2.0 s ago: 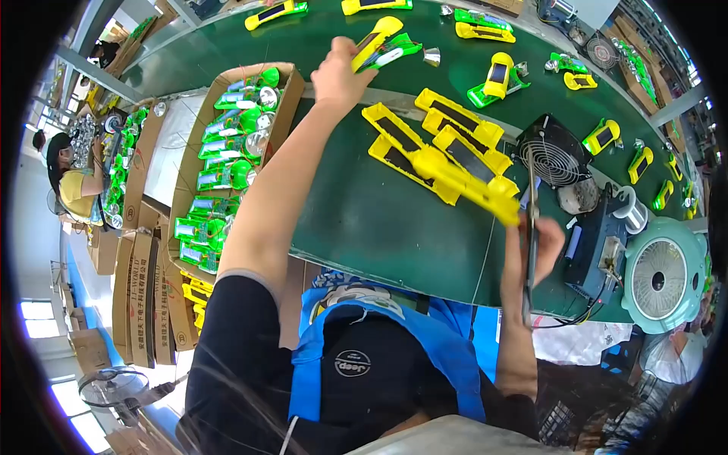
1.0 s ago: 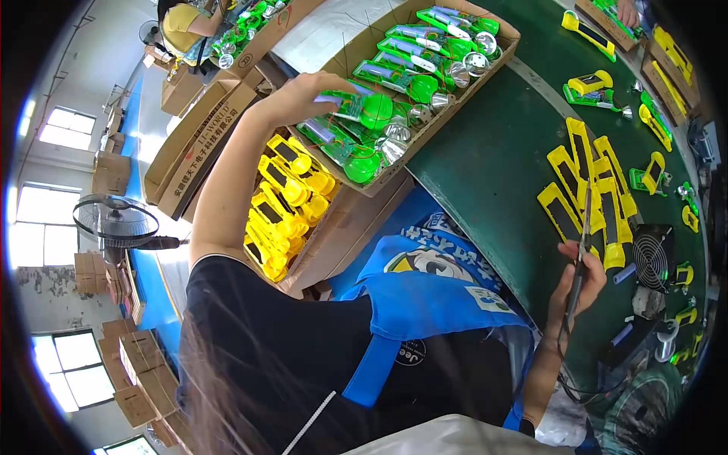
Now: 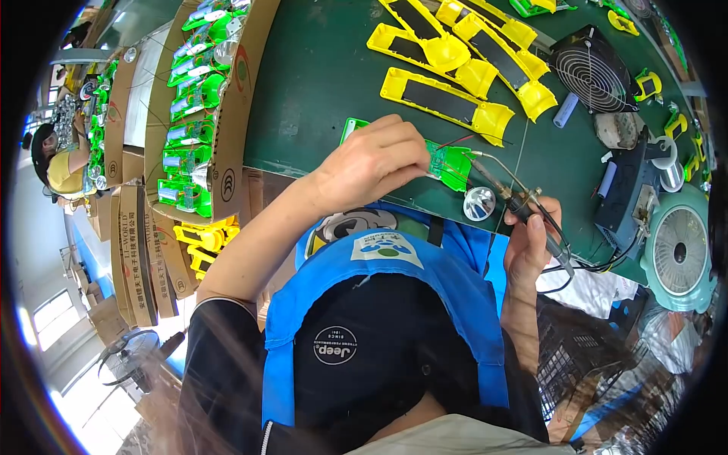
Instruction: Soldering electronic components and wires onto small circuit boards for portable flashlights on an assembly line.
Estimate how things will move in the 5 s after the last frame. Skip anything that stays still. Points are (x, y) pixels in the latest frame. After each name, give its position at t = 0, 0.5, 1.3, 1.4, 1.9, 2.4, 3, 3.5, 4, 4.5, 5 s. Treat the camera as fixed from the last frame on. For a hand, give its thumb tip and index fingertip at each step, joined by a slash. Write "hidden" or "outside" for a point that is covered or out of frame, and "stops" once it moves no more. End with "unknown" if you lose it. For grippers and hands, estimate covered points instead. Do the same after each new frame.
soldering iron: (523, 209) (501, 210) (507, 210) (515, 209) (535, 176) (516, 140) (517, 166) (504, 162) (507, 169) (516, 171) (515, 169)
green flashlight body with circuit board: (419, 157) (421, 154) (421, 155) (422, 154) (404, 155) (391, 157) stops
yellow flashlight shell with solar panel: (446, 104) (446, 104) (446, 104) (446, 104) (446, 104) (446, 104) (446, 141) stops
left hand: (416, 172)/(418, 165) (407, 161)/(411, 153) (406, 163)/(410, 154) (406, 161)/(409, 154) (391, 158)/(394, 149) (450, 136)/(451, 132) (403, 116)/(401, 113) (409, 125)/(404, 123) stops
right hand: (536, 217)/(532, 202) (506, 212)/(511, 206) (513, 216)/(519, 206) (522, 216)/(525, 203) (532, 193)/(548, 174) (506, 149)/(516, 124) (521, 164)/(522, 156) (502, 155)/(503, 151) (510, 165)/(513, 158) (525, 176)/(525, 165) (524, 176)/(524, 165)

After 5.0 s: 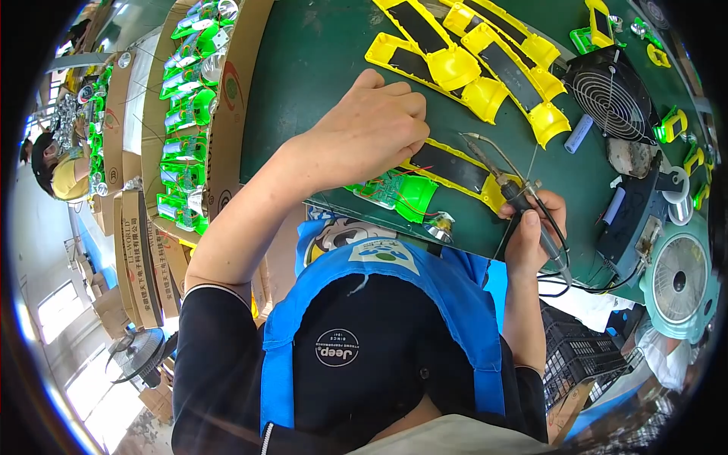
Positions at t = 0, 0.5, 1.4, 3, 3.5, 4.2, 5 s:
soldering iron: (521, 201) (527, 199) (544, 213) (542, 206) (537, 226) (512, 232) (521, 238)
green flashlight body with circuit board: (382, 187) (382, 187) (382, 187) (382, 187) (382, 187) (426, 209) (427, 209)
left hand: (410, 147)/(406, 147) (414, 152)/(419, 147) (441, 180)/(451, 172) (381, 170)/(338, 160) (376, 209)/(384, 204) (409, 207)/(409, 209) (409, 207)/(407, 209)
right hand: (529, 211)/(531, 196) (539, 213)/(538, 195) (555, 207)/(548, 200) (554, 229)/(555, 206) (551, 244)/(549, 215) (517, 227)/(515, 212) (532, 239)/(528, 224)

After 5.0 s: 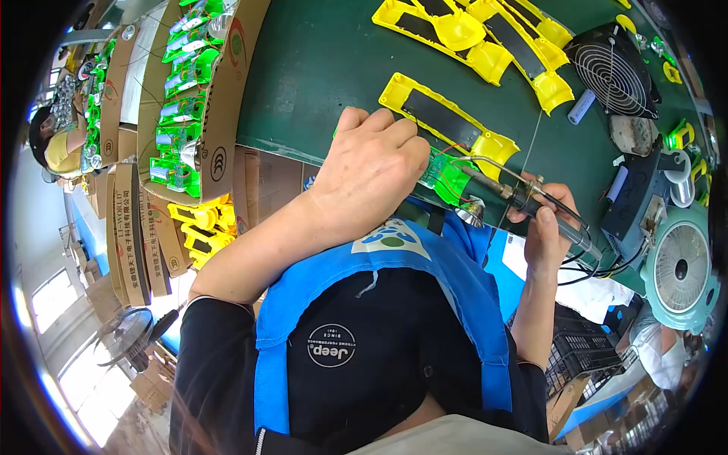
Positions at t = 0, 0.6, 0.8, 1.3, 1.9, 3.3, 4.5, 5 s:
soldering iron: (527, 205) (509, 211) (511, 210) (533, 210) (562, 198) (571, 206) (507, 94) (590, 193)
green flashlight body with circuit board: (430, 168) (429, 167) (427, 167) (433, 171) (589, 8) stops
yellow flashlight shell with solar panel: (446, 121) (446, 121) (446, 121) (446, 121) (450, 125) outside stops
green flashlight body with circuit board: hidden hidden hidden hidden hidden outside (156, 1) (410, 136)
yellow flashlight shell with solar panel: (441, 13) (441, 13) (441, 13) (441, 13) (441, 13) outside (437, 34) (437, 34)
left hand: (411, 165)/(409, 166) (412, 164)/(410, 165) (411, 164)/(409, 166) (411, 166)/(409, 167) (416, 99)/(423, 79) outside (156, 23)/(155, 3) (376, 145)/(386, 114)
right hand: (539, 205)/(534, 192) (508, 208)/(513, 195) (511, 206)/(513, 194) (542, 213)/(540, 197) (580, 217)/(573, 193) (578, 222)/(579, 203) (512, 112)/(519, 89) (592, 232)/(598, 195)

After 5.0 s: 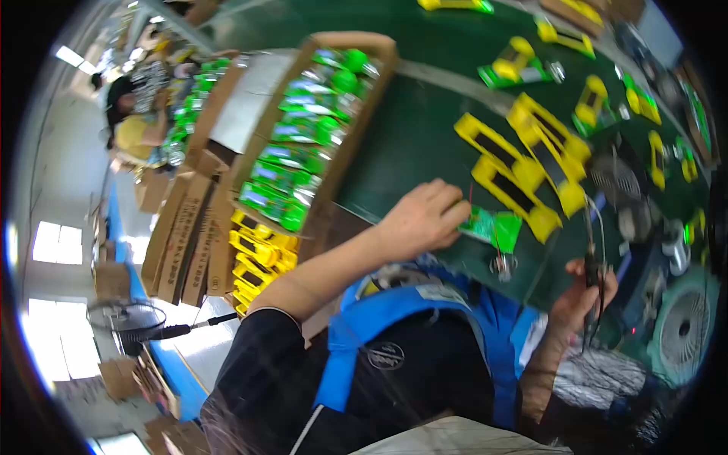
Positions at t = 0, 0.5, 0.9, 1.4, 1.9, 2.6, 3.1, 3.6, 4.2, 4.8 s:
soldering iron: (593, 267) (551, 286) (540, 283) (536, 285) (537, 280) (570, 241) (545, 223) (554, 246) stops
green flashlight body with circuit board: (478, 224) (497, 232) (490, 227) (489, 227) (490, 227) (482, 229) (472, 237) stops
yellow flashlight shell with solar panel: (515, 197) (515, 197) (515, 197) (515, 197) (515, 197) (515, 197) (510, 204) (511, 231) stops
left hand: (449, 230)/(461, 209) (496, 225)/(501, 213) (484, 231)/(490, 227) (482, 235)/(487, 230) (481, 234)/(486, 229) (478, 230)/(483, 225) (494, 200)/(495, 196) (486, 208)/(485, 205) stops
right hand: (593, 293)/(600, 270) (559, 291)/(559, 283) (546, 282)/(549, 277) (540, 283)/(544, 278) (542, 284)/(549, 281) (564, 254)/(579, 242) (537, 229)/(550, 215) (561, 240)/(558, 238) (558, 239)/(555, 240) (553, 239)/(552, 239)

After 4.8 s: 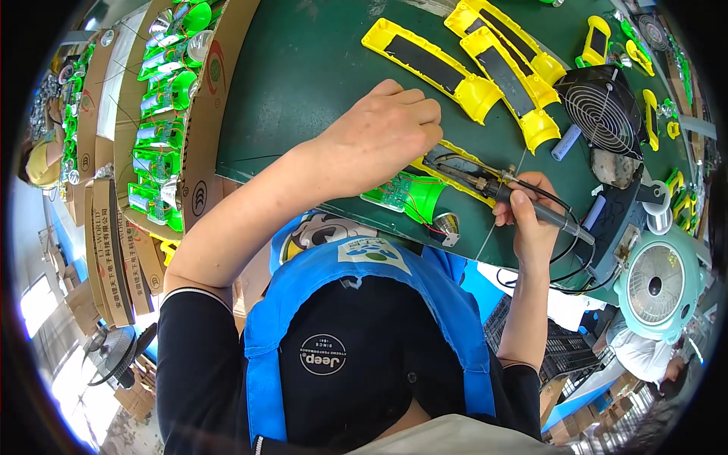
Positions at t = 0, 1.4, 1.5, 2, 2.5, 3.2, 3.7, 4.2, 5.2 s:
soldering iron: (512, 197) (523, 181) (514, 186) (532, 217) (526, 224) (514, 217) (532, 215) (519, 237) (518, 237)
green flashlight body with circuit board: (396, 192) (396, 192) (396, 192) (396, 192) (396, 192) (396, 192) (396, 192) (418, 208) (423, 215)
yellow flashlight shell with solar panel: (460, 169) (451, 167) (443, 168) stops
left hand: (412, 146)/(420, 138) (446, 204)/(458, 199) (450, 195)/(461, 188) (440, 178)/(444, 174) (432, 180)/(441, 175) (439, 180)/(442, 175) (349, 174)/(367, 161) (387, 210)/(401, 209) (401, 207)/(404, 207)
right hand: (515, 187)/(513, 180) (531, 195)/(533, 176) (529, 206)/(530, 182) (536, 211)/(532, 203) (531, 220)/(531, 211) (519, 234)/(524, 212) (543, 235)/(541, 210) (530, 237)/(524, 219) (524, 235)/(519, 220)

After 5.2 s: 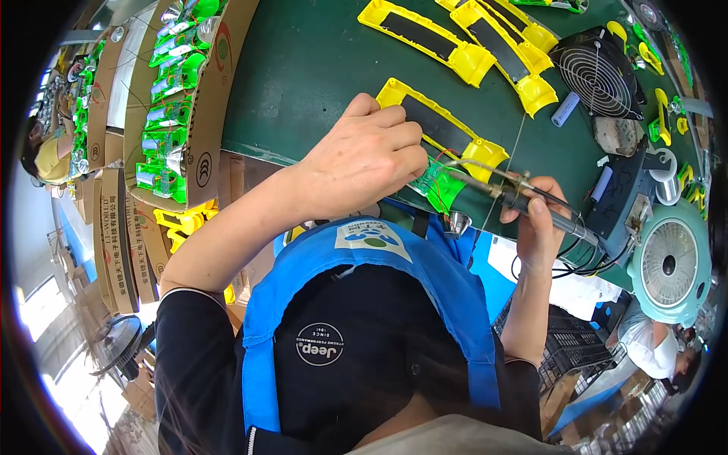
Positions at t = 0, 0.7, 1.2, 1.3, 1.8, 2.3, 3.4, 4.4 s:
soldering iron: (523, 200) (507, 110) (535, 153) (530, 148) (522, 155) (493, 124) (524, 209) (505, 206)
green flashlight body with circuit board: (423, 176) (400, 160) (390, 89) outside outside stops
yellow flashlight shell with solar panel: (438, 125) (435, 126) (368, 48) outside outside stops
yellow flashlight shell with solar panel: (424, 39) (424, 39) (474, 110) (459, 105) (455, 109) (441, 91) (444, 76) (444, 76)
green flashlight body with circuit board: hidden outside outside outside outside outside (443, 145) (433, 142)
left hand: (402, 170)/(404, 168) (392, 107)/(406, 91) (343, 111)/(323, 68) (382, 25)/outside outside outside (433, 134)/(438, 126) (423, 145)/(429, 141)
right hand: (529, 197)/(523, 184) (487, 100)/(504, 80) (522, 154)/(537, 136) (524, 162)/(538, 143) (511, 165)/(527, 148) (484, 135)/(502, 113) (536, 214)/(532, 203) (510, 211)/(517, 205)

